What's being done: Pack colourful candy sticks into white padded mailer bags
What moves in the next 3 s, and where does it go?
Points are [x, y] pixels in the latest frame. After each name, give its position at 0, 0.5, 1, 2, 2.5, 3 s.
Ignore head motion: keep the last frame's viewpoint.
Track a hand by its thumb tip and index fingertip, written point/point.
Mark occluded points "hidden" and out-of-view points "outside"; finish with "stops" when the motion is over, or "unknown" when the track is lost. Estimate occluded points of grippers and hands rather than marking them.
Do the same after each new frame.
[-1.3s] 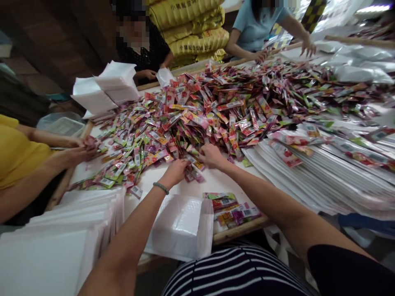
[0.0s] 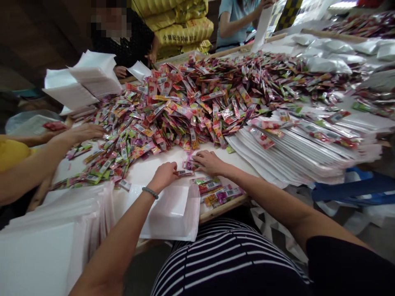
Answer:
white padded mailer bag: [165, 212] [165, 212] [165, 212] [161, 214] [150, 212] [151, 209]
bunch of colourful candy sticks: [188, 169] [211, 181] [219, 185] [207, 189] [208, 180] [188, 199]
left hand: [177, 177]/[176, 171] [205, 178]/[202, 171] [212, 197]/[211, 176] [185, 219]/[189, 214] [172, 221]/[172, 197] [179, 215]/[177, 187]
right hand: [195, 168]/[191, 157] [203, 174]/[197, 169] [231, 191]/[219, 173] [214, 202]/[200, 179] [215, 187]/[205, 175] [197, 199]/[182, 192]

